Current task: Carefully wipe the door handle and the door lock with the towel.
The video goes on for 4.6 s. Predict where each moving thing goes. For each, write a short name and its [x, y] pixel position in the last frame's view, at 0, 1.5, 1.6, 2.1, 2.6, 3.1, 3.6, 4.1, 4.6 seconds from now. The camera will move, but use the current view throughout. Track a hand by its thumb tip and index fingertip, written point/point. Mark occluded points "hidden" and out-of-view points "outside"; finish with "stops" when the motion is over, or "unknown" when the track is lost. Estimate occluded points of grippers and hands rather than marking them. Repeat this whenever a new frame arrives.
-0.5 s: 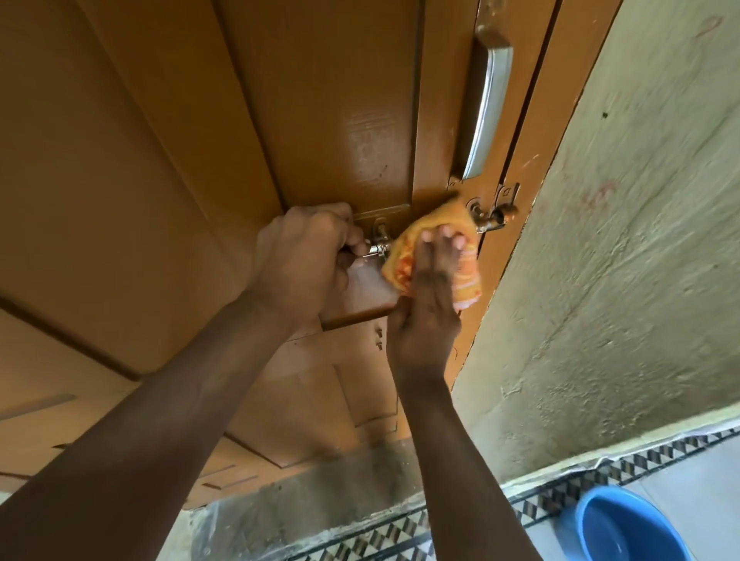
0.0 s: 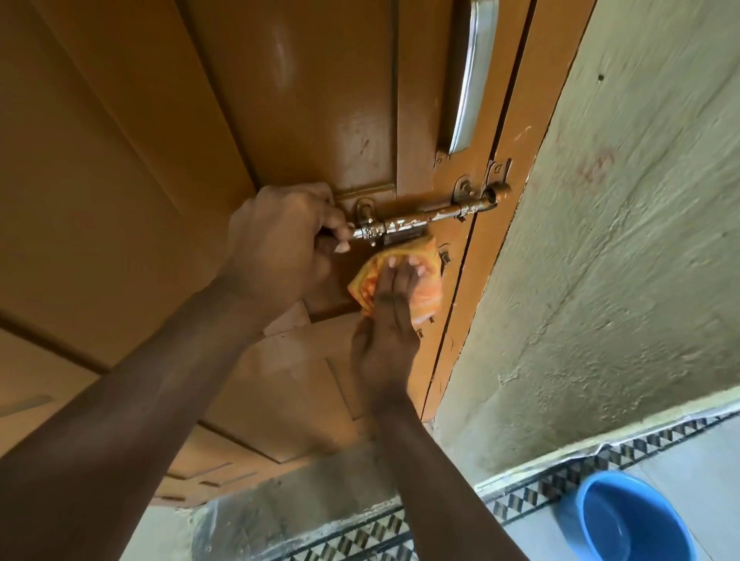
orange patterned towel: [399, 279] [401, 286] [401, 269] [387, 300] [414, 324] [414, 221] [421, 225] [413, 238] [432, 293]
left hand: [335, 242]/[348, 238] [339, 238]/[352, 234] [338, 238]/[351, 235] [340, 238]/[351, 235] [329, 253]/[347, 239] [316, 252]/[325, 238] [316, 247]/[322, 237] [303, 252]/[311, 241] [312, 274]/[325, 273]
right hand: [375, 311]/[388, 264] [383, 305]/[400, 264] [379, 289]/[402, 247] [384, 302]/[412, 278] [437, 307]/[451, 281] [391, 268]/[373, 217] [396, 265]/[384, 216] [404, 283]/[389, 230] [434, 324]/[430, 268]

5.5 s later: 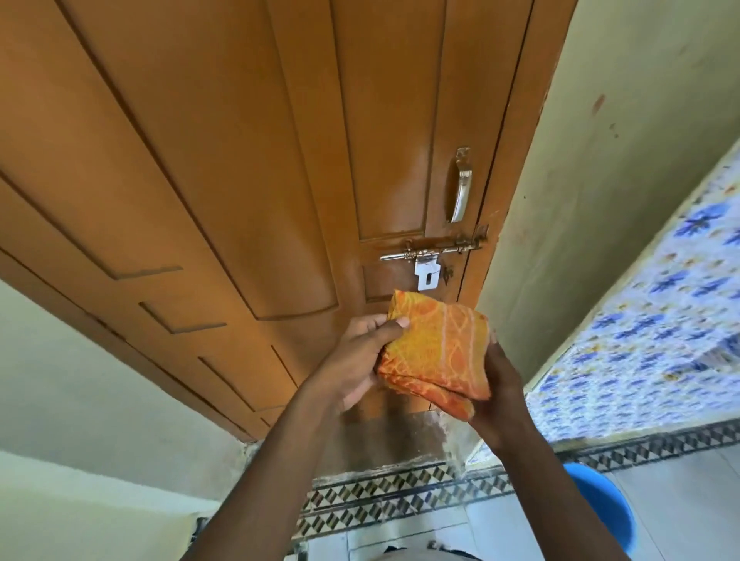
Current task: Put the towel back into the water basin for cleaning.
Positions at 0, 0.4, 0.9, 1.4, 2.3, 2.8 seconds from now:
orange patterned towel: [435, 350] [465, 407] [650, 473] outside [624, 499] [574, 506]
left hand: [408, 320]/[420, 328] [445, 404]/[438, 376] [605, 468]/[600, 433] outside/[728, 471] [609, 505]/[604, 497] [575, 519]/[574, 516]
right hand: [483, 331]/[448, 329] [487, 408]/[496, 382] [668, 484]/[674, 445] outside [635, 494]/[634, 487] [582, 503]/[578, 502]

